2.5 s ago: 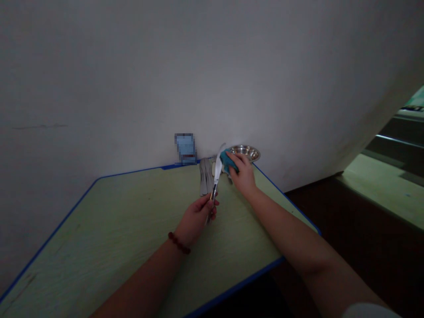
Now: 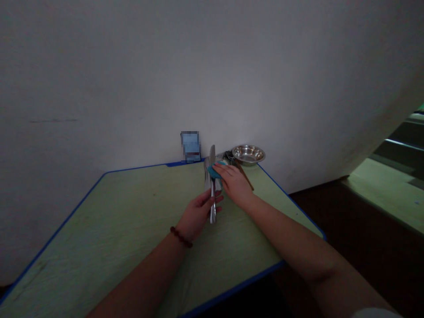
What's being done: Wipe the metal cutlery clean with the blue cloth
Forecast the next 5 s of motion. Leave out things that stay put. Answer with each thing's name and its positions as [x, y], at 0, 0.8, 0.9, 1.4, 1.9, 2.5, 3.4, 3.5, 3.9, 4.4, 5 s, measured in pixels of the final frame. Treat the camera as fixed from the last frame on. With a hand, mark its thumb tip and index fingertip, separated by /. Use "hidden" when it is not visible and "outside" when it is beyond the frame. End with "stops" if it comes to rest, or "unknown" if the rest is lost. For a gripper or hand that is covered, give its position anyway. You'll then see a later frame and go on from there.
silver table knife: [213, 183] [204, 183] [203, 181] [201, 181] [197, 178] [199, 178] [206, 183] [204, 182] [197, 180] [191, 179] [184, 180]
blue cloth: [217, 171] [207, 178] [206, 179] [204, 180] [205, 181] [204, 181] [209, 178] [208, 179] [204, 183] [204, 185] [203, 188]
left hand: [218, 197]/[219, 188] [209, 194]/[211, 188] [208, 193]/[210, 187] [205, 192]/[207, 182] [198, 188]/[202, 179] [209, 199]/[207, 182] [213, 209]/[214, 183] [212, 208]/[212, 183] [202, 197]/[204, 180] [195, 188]/[198, 184] [191, 187]/[195, 183]
right hand: [223, 179]/[211, 166] [213, 187]/[201, 176] [212, 189]/[200, 178] [211, 191]/[197, 181] [210, 191]/[196, 182] [212, 192]/[197, 183] [215, 188]/[203, 178] [214, 189]/[202, 180] [212, 192]/[197, 185] [210, 195]/[195, 189] [206, 200]/[192, 197]

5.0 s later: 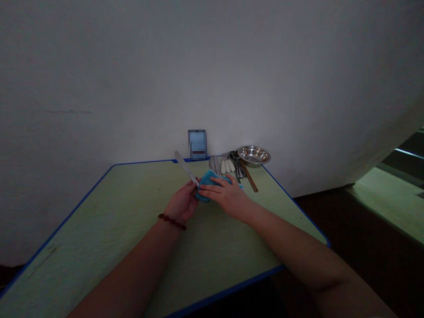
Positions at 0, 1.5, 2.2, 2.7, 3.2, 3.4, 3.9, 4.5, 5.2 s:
silver table knife: [191, 176] [175, 175] [177, 174] [185, 176] [190, 178] [192, 177] [198, 177] [208, 179] [215, 185]
blue cloth: [209, 185] [203, 186] [201, 190] [204, 184] [205, 182] [204, 185] [205, 184] [212, 180] [220, 172]
left hand: [198, 183]/[202, 179] [187, 181]/[186, 178] [184, 179]/[184, 175] [189, 179]/[190, 175] [193, 180]/[198, 176] [195, 180]/[199, 175] [197, 179]/[205, 176] [216, 201]/[215, 178] [222, 208]/[223, 181]
right hand: [212, 197]/[198, 193] [212, 197]/[196, 192] [212, 199]/[195, 195] [215, 192]/[199, 186] [216, 192]/[200, 184] [212, 196]/[196, 189] [212, 197]/[197, 189] [218, 190]/[204, 181] [223, 184]/[212, 172]

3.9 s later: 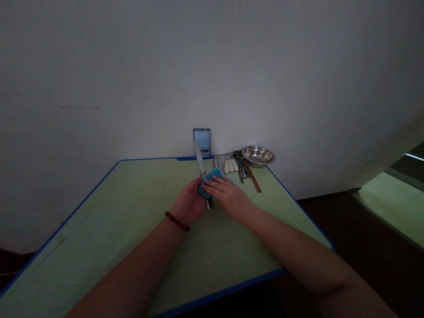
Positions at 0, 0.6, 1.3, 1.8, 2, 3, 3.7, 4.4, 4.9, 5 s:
silver table knife: [203, 175] [213, 177] [220, 184] [222, 187] [222, 187] [213, 180] [218, 184] [205, 179] [199, 177] [198, 176]
blue cloth: [210, 182] [216, 178] [224, 170] [229, 168] [229, 169] [217, 178] [220, 175] [215, 180] [211, 183] [211, 183]
left hand: [202, 177]/[210, 174] [220, 199]/[220, 177] [226, 207]/[227, 180] [225, 213]/[228, 185] [224, 213]/[228, 185] [221, 199]/[220, 177] [224, 204]/[223, 178] [207, 183]/[212, 175] [203, 180]/[206, 174] [203, 180]/[205, 174]
right hand: [216, 195]/[202, 187] [222, 189]/[209, 179] [228, 183]/[217, 171] [233, 179]/[222, 166] [233, 180]/[221, 167] [224, 189]/[210, 178] [227, 185]/[214, 174] [219, 193]/[204, 184] [216, 195]/[201, 188] [216, 195]/[201, 188]

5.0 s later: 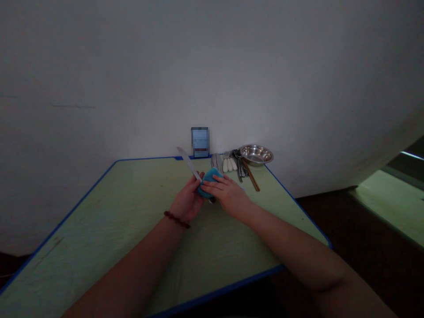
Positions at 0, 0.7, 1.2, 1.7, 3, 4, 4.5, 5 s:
silver table knife: [197, 175] [189, 171] [187, 172] [184, 172] [195, 171] [213, 180] [212, 180] [202, 174]
left hand: [202, 179]/[204, 173] [195, 179]/[195, 171] [193, 178]/[193, 172] [191, 177]/[188, 171] [201, 180]/[200, 170] [207, 179]/[219, 182] [203, 177]/[218, 178] [200, 176]/[213, 173]
right hand: [215, 194]/[200, 187] [215, 196]/[200, 190] [216, 196]/[199, 190] [218, 194]/[201, 190] [221, 187]/[208, 177] [224, 187]/[208, 177] [221, 188]/[207, 180] [217, 193]/[203, 186]

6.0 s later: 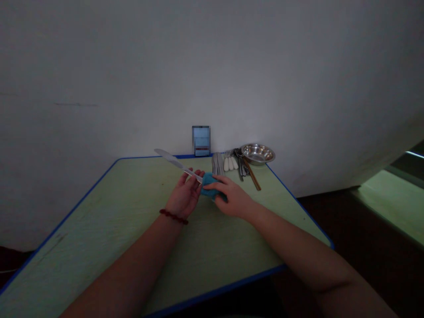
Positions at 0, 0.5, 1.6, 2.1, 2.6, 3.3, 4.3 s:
silver table knife: [184, 169] [184, 169] [176, 168] [186, 167] [194, 171] [201, 173] [197, 172]
blue cloth: [210, 185] [214, 188] [213, 196] [214, 204] [214, 213] [213, 214] [215, 209]
left hand: [195, 177]/[192, 171] [196, 177]/[192, 170] [193, 176]/[188, 171] [199, 177]/[195, 172] [203, 179]/[202, 174] [210, 185]/[211, 181] [201, 176]/[204, 174]
right hand: [216, 197]/[203, 188] [210, 196]/[204, 182] [214, 183]/[210, 183] [212, 197]/[210, 196] [210, 204]/[209, 203] [210, 202]/[208, 203] [211, 197]/[208, 200]

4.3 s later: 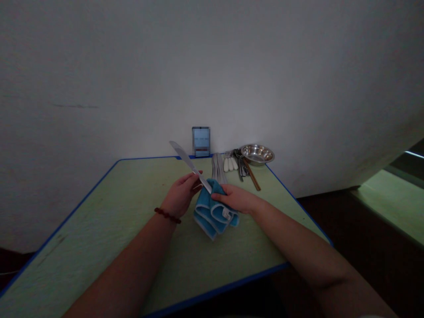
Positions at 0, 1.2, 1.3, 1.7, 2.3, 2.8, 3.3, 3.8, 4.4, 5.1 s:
silver table knife: [197, 172] [202, 176] [202, 177] [205, 177] [203, 178] [207, 179] [207, 179] [210, 184] [229, 172] [237, 166]
blue cloth: [215, 208] [216, 210] [216, 209] [216, 209] [216, 210] [216, 210] [216, 210] [217, 210] [221, 186] [227, 177]
left hand: [201, 176]/[204, 174] [207, 180]/[206, 182] [207, 180]/[206, 183] [211, 182]/[211, 184] [206, 178]/[205, 181] [211, 183]/[208, 185] [211, 183]/[206, 184] [214, 187]/[208, 187] [207, 178]/[205, 183] [229, 195]/[226, 193]
right hand: [211, 197]/[208, 200] [212, 199]/[210, 202] [212, 199]/[210, 202] [212, 198]/[209, 201] [211, 198]/[210, 201] [211, 198]/[210, 201] [211, 198]/[209, 201] [212, 197]/[209, 199] [225, 174]/[222, 176] [234, 167]/[231, 167]

